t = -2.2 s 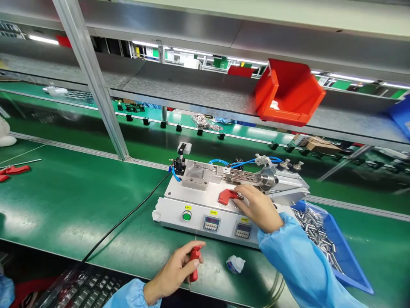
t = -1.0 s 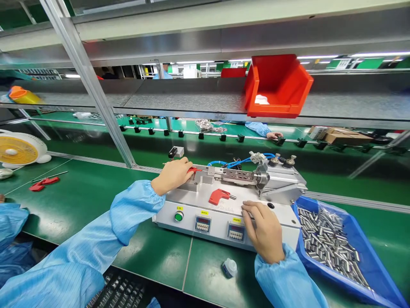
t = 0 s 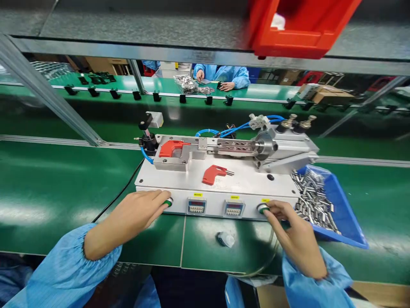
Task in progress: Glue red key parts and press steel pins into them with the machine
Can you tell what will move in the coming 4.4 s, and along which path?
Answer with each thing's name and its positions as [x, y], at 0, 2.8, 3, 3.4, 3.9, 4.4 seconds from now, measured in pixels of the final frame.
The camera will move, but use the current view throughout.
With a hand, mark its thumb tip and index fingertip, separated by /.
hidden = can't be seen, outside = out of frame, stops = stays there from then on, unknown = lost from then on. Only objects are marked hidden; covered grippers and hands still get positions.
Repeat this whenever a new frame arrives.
red plastic key part: hidden hidden hidden [198, 270] [188, 261] [184, 251]
left hand: [164, 201]/[165, 202] [107, 206]/[109, 207] [177, 251]/[184, 239] [190, 278]/[191, 266] [189, 271]/[184, 269] [187, 253]/[187, 252]

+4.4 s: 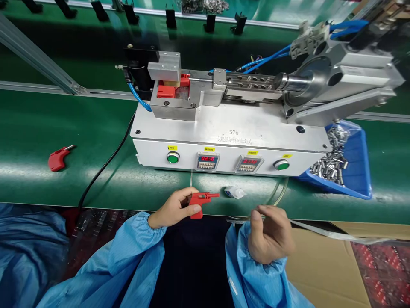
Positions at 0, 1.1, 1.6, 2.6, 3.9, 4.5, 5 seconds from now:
small white glue bottle: [234, 192] [237, 208] [236, 207] [235, 207] [246, 203] stops
left hand: [204, 206]/[202, 204] [202, 196]/[199, 195] [202, 197]/[199, 195] [202, 197]/[199, 196] [201, 201]/[198, 200] [205, 201]/[202, 200] [206, 201]/[203, 199]
right hand: [249, 205]/[254, 202] [229, 206]/[230, 205] [229, 204]/[230, 204] [228, 204]/[229, 204] [230, 195]/[238, 196] [237, 209]/[245, 188] [341, 139]/[339, 154]

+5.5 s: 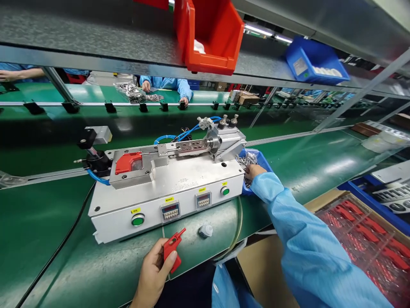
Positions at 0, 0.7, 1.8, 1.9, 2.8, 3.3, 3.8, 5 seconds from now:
red plastic key part: [127, 162] [127, 162] [123, 154] [129, 152] [177, 172] stops
red plastic key part: [172, 251] [170, 250] [168, 240] [171, 236] [153, 236] [132, 142] [130, 152] [123, 159]
short steel pin: hidden [245, 160] hidden hidden [192, 166] stops
left hand: [173, 245]/[173, 246] [173, 246]/[174, 246] [171, 239]/[173, 237] [168, 239]/[171, 231] [153, 230]/[157, 215] [130, 144]/[127, 144] [124, 156]/[127, 159] [155, 199]/[155, 196]

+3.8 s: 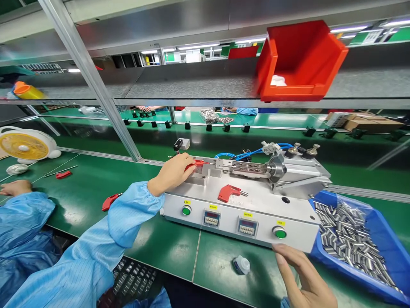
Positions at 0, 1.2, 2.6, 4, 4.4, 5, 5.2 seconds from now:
red plastic key part: [228, 192] [228, 192] [105, 198] hidden [109, 202] stops
short steel pin: [244, 194] [244, 194] [116, 192] hidden hidden hidden hidden
left hand: [191, 166]/[192, 168] [202, 205]/[202, 203] [108, 199]/[104, 195] unknown
right hand: [276, 254]/[272, 249] [267, 244]/[271, 249] unknown

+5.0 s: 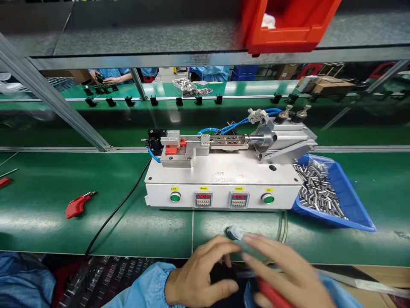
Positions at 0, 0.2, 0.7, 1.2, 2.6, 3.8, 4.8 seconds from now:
red plastic key part: hidden [229, 285] [198, 233] stops
left hand: [236, 283]/[241, 252] [220, 290]/[229, 267] [195, 234]/[198, 235] [199, 235]/[200, 232] stops

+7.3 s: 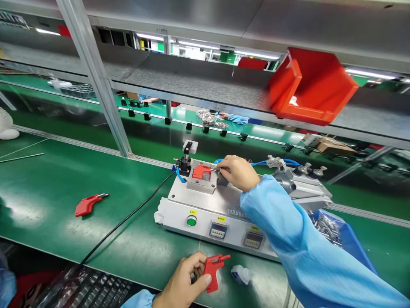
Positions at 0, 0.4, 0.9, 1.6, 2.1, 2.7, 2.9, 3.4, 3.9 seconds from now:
red plastic key part: [201, 171] [201, 171] [200, 171] [212, 154] [249, 210] [249, 211] [250, 213] [247, 215] [247, 215]
red plastic key part: [213, 270] [212, 271] [212, 272] [209, 269] [203, 215] [206, 172] [201, 174] stops
short steel pin: [217, 169] [216, 170] [215, 171] [240, 192] [264, 211] [266, 217] [271, 220] [265, 221] [265, 221]
left hand: [212, 274]/[210, 273] [210, 277]/[210, 273] [210, 278]/[210, 274] [210, 274]/[209, 272] [198, 218]/[203, 203] [202, 173]/[202, 173] [195, 183]/[196, 186] [192, 226]/[191, 222] [192, 225]/[194, 223]
right hand: [223, 168]/[217, 170] [220, 171]/[214, 170] [216, 170]/[209, 170] [217, 157]/[212, 158] [258, 210]/[256, 209] [263, 215]/[257, 211] [273, 224]/[269, 215] [284, 250]/[280, 245] [277, 260]/[274, 261]

